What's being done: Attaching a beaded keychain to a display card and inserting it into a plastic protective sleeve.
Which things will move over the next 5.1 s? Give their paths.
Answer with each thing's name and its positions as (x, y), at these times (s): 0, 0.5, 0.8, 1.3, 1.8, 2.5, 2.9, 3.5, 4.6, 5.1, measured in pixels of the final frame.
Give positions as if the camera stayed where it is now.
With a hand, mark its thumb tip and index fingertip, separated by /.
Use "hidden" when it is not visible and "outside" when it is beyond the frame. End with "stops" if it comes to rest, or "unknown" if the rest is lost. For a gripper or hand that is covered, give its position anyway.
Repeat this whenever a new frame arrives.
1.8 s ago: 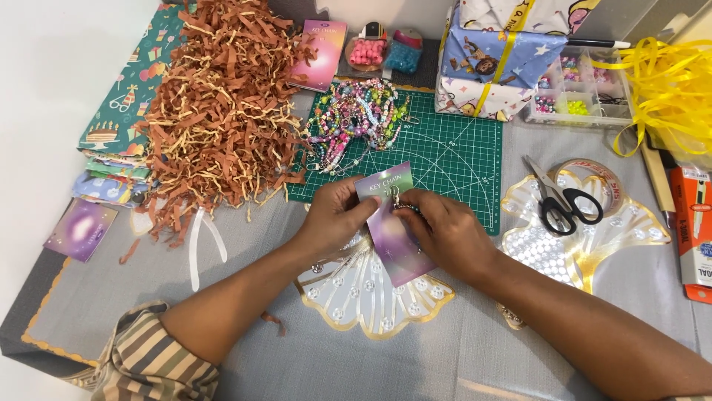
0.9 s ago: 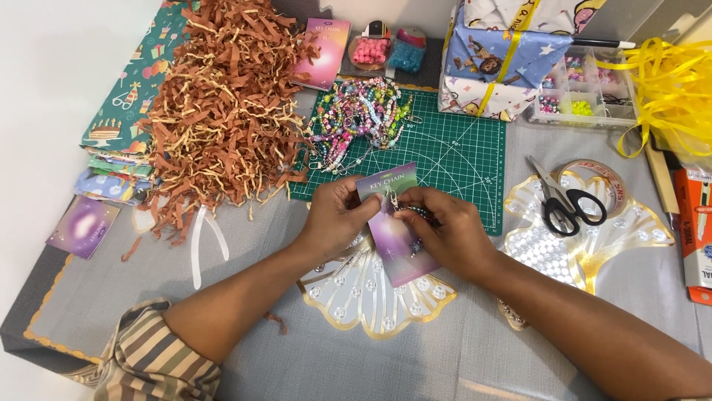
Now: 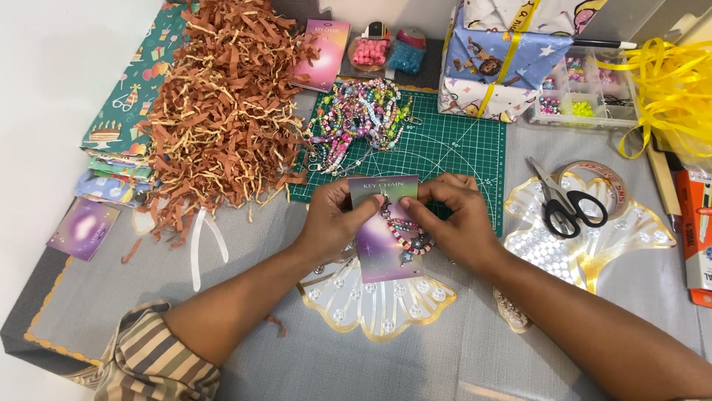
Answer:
purple keychain display card: (386, 228) (383, 231) (383, 233) (383, 233) (381, 237) (382, 236) (388, 216) (360, 168) (402, 167) (426, 144)
beaded keychain: (405, 232) (403, 237) (403, 238) (403, 239) (400, 241) (401, 240) (402, 228) (379, 182) (379, 180) (386, 165)
left hand: (380, 199)/(378, 199) (380, 206)/(381, 206) (380, 207)/(383, 202) (371, 201)/(377, 203) (375, 205)/(377, 204) (378, 203)/(373, 208) (380, 193)/(381, 204) (334, 164)/(346, 173) (384, 206)/(384, 183) (387, 198)/(376, 175)
right hand: (407, 202)/(407, 200) (403, 207)/(411, 210) (403, 206)/(413, 212) (403, 206)/(414, 212) (401, 209)/(412, 215) (401, 208)/(412, 216) (411, 198)/(416, 204) (416, 199)/(425, 171) (426, 184)/(421, 191) (442, 168)/(431, 174)

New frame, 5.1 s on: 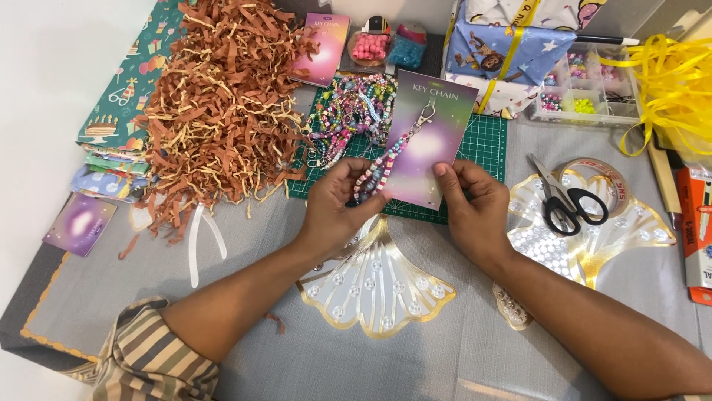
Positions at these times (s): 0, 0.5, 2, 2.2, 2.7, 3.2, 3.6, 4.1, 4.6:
purple keychain display card: (426, 140) (425, 143) (410, 160) (398, 164) (377, 195) (372, 183) (375, 191) (447, 152) (449, 147)
beaded keychain: (386, 162) (388, 150) (418, 192) (408, 196) (390, 223) (392, 212) (390, 219) (448, 185) (450, 180)
left hand: (386, 194)/(376, 172) (358, 168)/(369, 180) (387, 215)/(394, 207) (377, 191)/(346, 154) (382, 188)/(369, 193) (353, 163)/(362, 179) (355, 168)/(347, 147) (348, 172)/(325, 139) (371, 184)/(371, 169)
right hand: (442, 164)/(431, 171) (447, 163)/(436, 170) (431, 172)/(422, 180) (418, 178)/(412, 187) (399, 197)/(392, 202) (407, 200)/(414, 171) (406, 200)/(410, 168) (473, 161)/(465, 164) (469, 158)/(469, 148)

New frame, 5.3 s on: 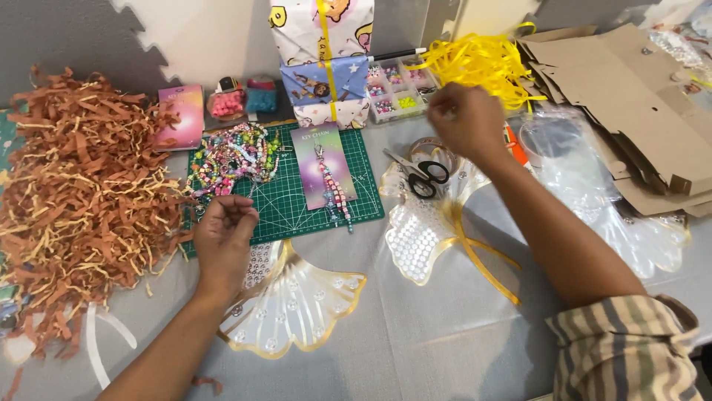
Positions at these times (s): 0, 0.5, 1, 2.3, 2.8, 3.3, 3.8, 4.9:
clear plastic sleeve: (562, 156) (557, 146) (438, 133) (281, 221) (294, 234) (301, 250) (311, 251) (303, 243)
left hand: (257, 213)/(250, 203) (255, 212)/(249, 204) (265, 214)/(260, 203) (280, 213)/(276, 197) (297, 226)/(294, 221) (295, 236)/(307, 210) (318, 251)/(308, 206) (287, 223)/(302, 216)
right hand: (429, 113)/(429, 103) (570, 138)/(571, 146) (450, 99)/(433, 103) (343, 188)/(345, 169) (324, 227)/(317, 211) (330, 208)/(322, 207) (332, 213)/(309, 209) (336, 203)/(335, 180)

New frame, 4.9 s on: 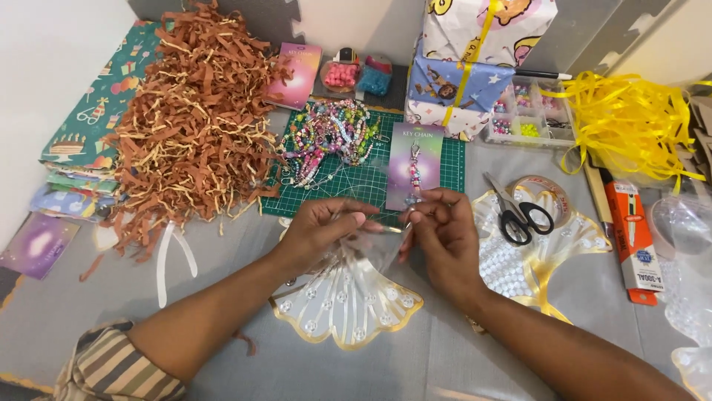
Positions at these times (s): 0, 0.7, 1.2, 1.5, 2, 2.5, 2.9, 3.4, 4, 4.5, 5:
purple keychain display card: (414, 166) (414, 166) (413, 167) (421, 157) (477, 112) (468, 119) (444, 137) (446, 137) (437, 150) (434, 145) (425, 144)
beaded keychain: (415, 178) (415, 178) (420, 188) (425, 182) (438, 142) (431, 153) (419, 173) (413, 176) (412, 188) (404, 183) (397, 178)
left hand: (361, 218)/(377, 215) (370, 223)/(378, 220) (370, 232)/(382, 216) (368, 233)/(378, 196) (369, 237)/(379, 195) (371, 242)/(382, 204) (372, 244)/(384, 206) (373, 260)/(386, 234) (369, 262)/(387, 231) (371, 247)/(381, 243) (370, 245)/(372, 229)
right hand: (417, 216)/(425, 193) (420, 195)/(415, 190) (424, 159)/(440, 155) (446, 142)/(450, 143) (507, 101)/(536, 101) (496, 113)/(526, 112) (472, 127)/(498, 123) (470, 129)/(489, 124) (459, 135)/(477, 130) (459, 137)/(478, 133) (451, 139)/(467, 125)

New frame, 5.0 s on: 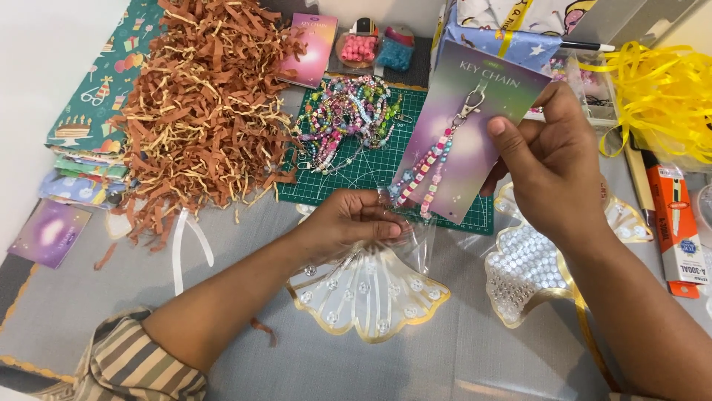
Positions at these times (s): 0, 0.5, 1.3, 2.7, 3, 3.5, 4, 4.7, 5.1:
purple keychain display card: (465, 130) (450, 173) (438, 174) (413, 189) (413, 187) (416, 190) (421, 167) stops
beaded keychain: (428, 167) (418, 198) (414, 201) (406, 215) (405, 212) (410, 217) (409, 202) stops
clear plastic sleeve: (398, 254) (396, 269) (389, 269) (387, 274) (388, 273) (388, 274) (389, 267) stops
left hand: (394, 237)/(396, 220) (397, 235)/(405, 221) (394, 230)/(400, 215) (394, 246)/(402, 217) (394, 246)/(400, 221) (395, 246)/(401, 223) (394, 237)/(399, 217) (374, 233)/(394, 191) (377, 229)/(394, 187)
right hand: (493, 124)/(511, 108) (489, 158)/(491, 152) (450, 185)/(449, 169) (433, 194)/(436, 185) (429, 197)/(436, 184) (429, 200)/(436, 187) (439, 173)/(462, 123) (447, 176)/(480, 126) (443, 175)/(480, 125)

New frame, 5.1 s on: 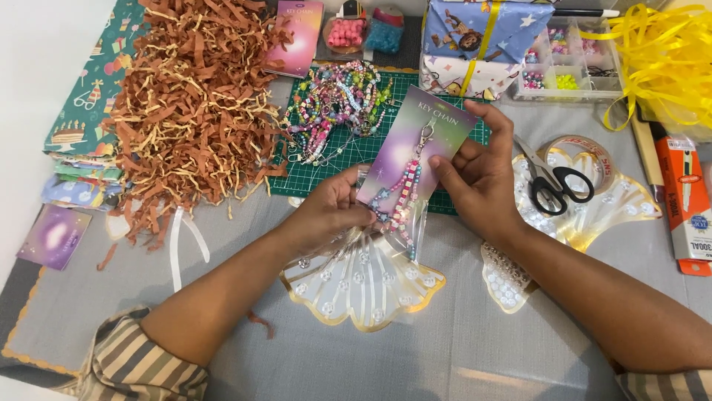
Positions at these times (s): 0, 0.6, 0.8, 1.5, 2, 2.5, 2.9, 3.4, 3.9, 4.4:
purple keychain display card: (414, 156) (406, 177) (395, 199) (406, 167) (398, 176) (387, 197) (382, 211) (381, 200) (388, 203) (391, 215)
beaded keychain: (404, 195) (405, 212) (397, 229) (397, 206) (392, 214) (385, 231) (382, 235) (383, 222) (390, 225) (393, 234)
clear plastic sleeve: (385, 252) (391, 256) (391, 251) (393, 219) (389, 220) (385, 217) (383, 204) (382, 190) (390, 193) (392, 204)
left hand: (371, 219)/(387, 175) (377, 220)/(396, 181) (377, 218)/(392, 184) (384, 201)/(394, 189) (381, 202)/(388, 195) (382, 200)/(389, 194) (380, 193)/(387, 189) (373, 180)/(377, 177) (361, 181)/(371, 181) (360, 174)/(363, 167)
right hand: (436, 160)/(472, 105) (423, 172)/(438, 120) (414, 188)/(423, 135) (434, 157)/(454, 110) (433, 156)/(439, 120) (430, 152)/(424, 146) (422, 157)/(414, 152) (423, 166)/(436, 114) (423, 171)/(432, 128) (417, 180)/(422, 160)

